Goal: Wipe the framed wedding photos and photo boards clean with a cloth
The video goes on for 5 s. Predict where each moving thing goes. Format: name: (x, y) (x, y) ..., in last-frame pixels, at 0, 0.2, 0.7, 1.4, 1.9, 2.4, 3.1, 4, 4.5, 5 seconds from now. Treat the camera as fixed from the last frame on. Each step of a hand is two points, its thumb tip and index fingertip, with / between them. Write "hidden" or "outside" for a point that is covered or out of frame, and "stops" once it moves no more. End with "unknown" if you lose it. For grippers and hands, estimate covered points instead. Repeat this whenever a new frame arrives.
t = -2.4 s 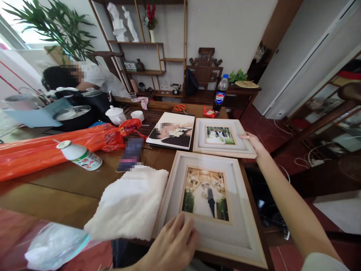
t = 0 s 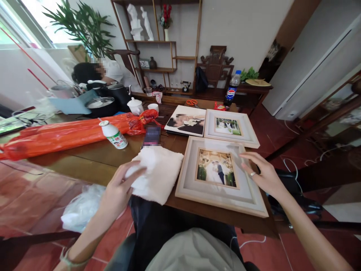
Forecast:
white cloth: (155, 173) (155, 173) (153, 169) (154, 165) (145, 153) (177, 156) (183, 154) (185, 144) (183, 149) (181, 156)
left hand: (128, 182)/(146, 171) (130, 185)/(137, 176) (159, 193)/(157, 196) (154, 177)/(168, 170) (138, 140)/(131, 142) (174, 168)/(181, 171) (186, 168)/(192, 171) (191, 155)/(190, 156) (190, 162)/(194, 162) (185, 170)/(191, 168)
right hand: (243, 164)/(238, 157) (246, 169)/(242, 161) (250, 174)/(248, 164) (246, 175)/(247, 162) (244, 174)/(248, 159) (243, 176)/(247, 159) (240, 177)/(235, 162) (237, 180)/(229, 167) stops

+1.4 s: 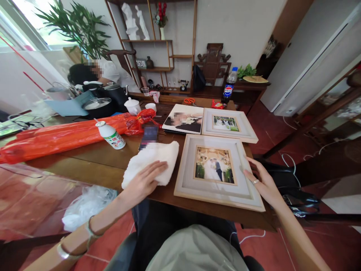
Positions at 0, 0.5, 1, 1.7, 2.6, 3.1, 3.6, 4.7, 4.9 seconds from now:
white cloth: (152, 163) (143, 152) (176, 154) (181, 152) (183, 142) (181, 147) (179, 154) (184, 145) (184, 166)
left hand: (152, 175)/(166, 168) (135, 138)/(128, 141) (173, 166)/(180, 169) (184, 166)/(190, 169) (189, 152)/(188, 154) (189, 160)/(192, 160) (184, 167)/(190, 166) (190, 156)/(195, 155) (196, 178)/(197, 176)
right hand: (245, 170)/(245, 158) (243, 170)/(246, 155) (241, 172)/(245, 156) (239, 173)/(233, 158) (235, 176)/(227, 163) (235, 175)/(228, 160) (235, 176)/(228, 161) (234, 174)/(227, 161) (233, 171)/(225, 159)

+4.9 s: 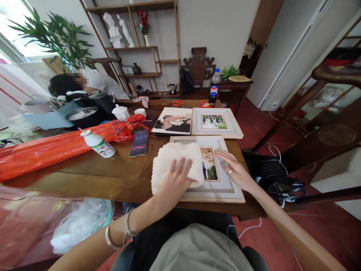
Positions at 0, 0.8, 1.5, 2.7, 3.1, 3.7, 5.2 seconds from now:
white cloth: (177, 166) (173, 154) (177, 144) (174, 183) (178, 136) (181, 170) (198, 175)
left hand: (189, 176)/(190, 175) (181, 167)/(187, 165) (178, 157)/(187, 155) (182, 200)/(192, 196) (185, 148)/(190, 145) (188, 188)/(190, 189) (211, 191)/(211, 188)

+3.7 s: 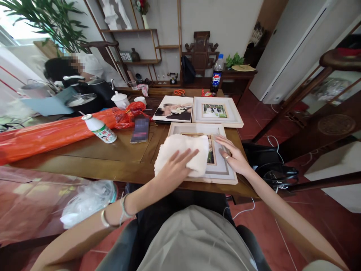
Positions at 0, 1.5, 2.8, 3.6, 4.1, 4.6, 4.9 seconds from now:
white cloth: (182, 156) (198, 160) (213, 129) (167, 166) (173, 124) (175, 151) (171, 134)
left hand: (188, 172)/(190, 173) (210, 174)/(209, 172) (214, 135)/(220, 136) (171, 182)/(180, 180) (179, 136)/(184, 132) (185, 164)/(184, 165) (180, 143)/(181, 145)

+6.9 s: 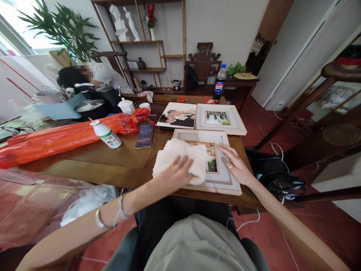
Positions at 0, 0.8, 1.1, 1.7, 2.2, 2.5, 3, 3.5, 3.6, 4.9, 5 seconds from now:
white cloth: (180, 162) (188, 169) (186, 147) (190, 178) (191, 139) (198, 177) (194, 136) (206, 134) (205, 134) (197, 169) (204, 168)
left hand: (187, 173)/(188, 173) (191, 183)/(196, 184) (188, 159)/(193, 157) (193, 196)/(199, 194) (198, 150)/(199, 151) (211, 197)/(211, 195) (199, 145)/(203, 145) (211, 143)/(215, 146) (209, 143)/(213, 146) (207, 190)/(211, 189) (217, 186)/(218, 186)

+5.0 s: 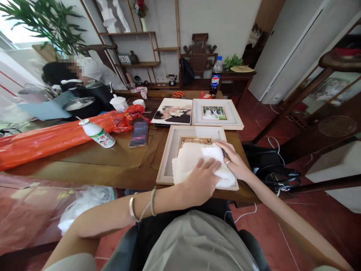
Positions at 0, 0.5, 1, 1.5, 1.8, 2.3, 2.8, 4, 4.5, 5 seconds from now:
white cloth: (202, 165) (169, 160) (203, 163) (165, 150) (195, 164) (167, 146) (182, 163) (175, 165) (174, 135) (176, 150)
left hand: (215, 182)/(216, 182) (175, 177)/(178, 180) (215, 179)/(214, 175) (174, 161)/(177, 161) (205, 182)/(204, 181) (178, 156)/(181, 155) (189, 178)/(195, 176) (185, 181)/(187, 181) (179, 145)/(185, 145) (185, 165)/(188, 163)

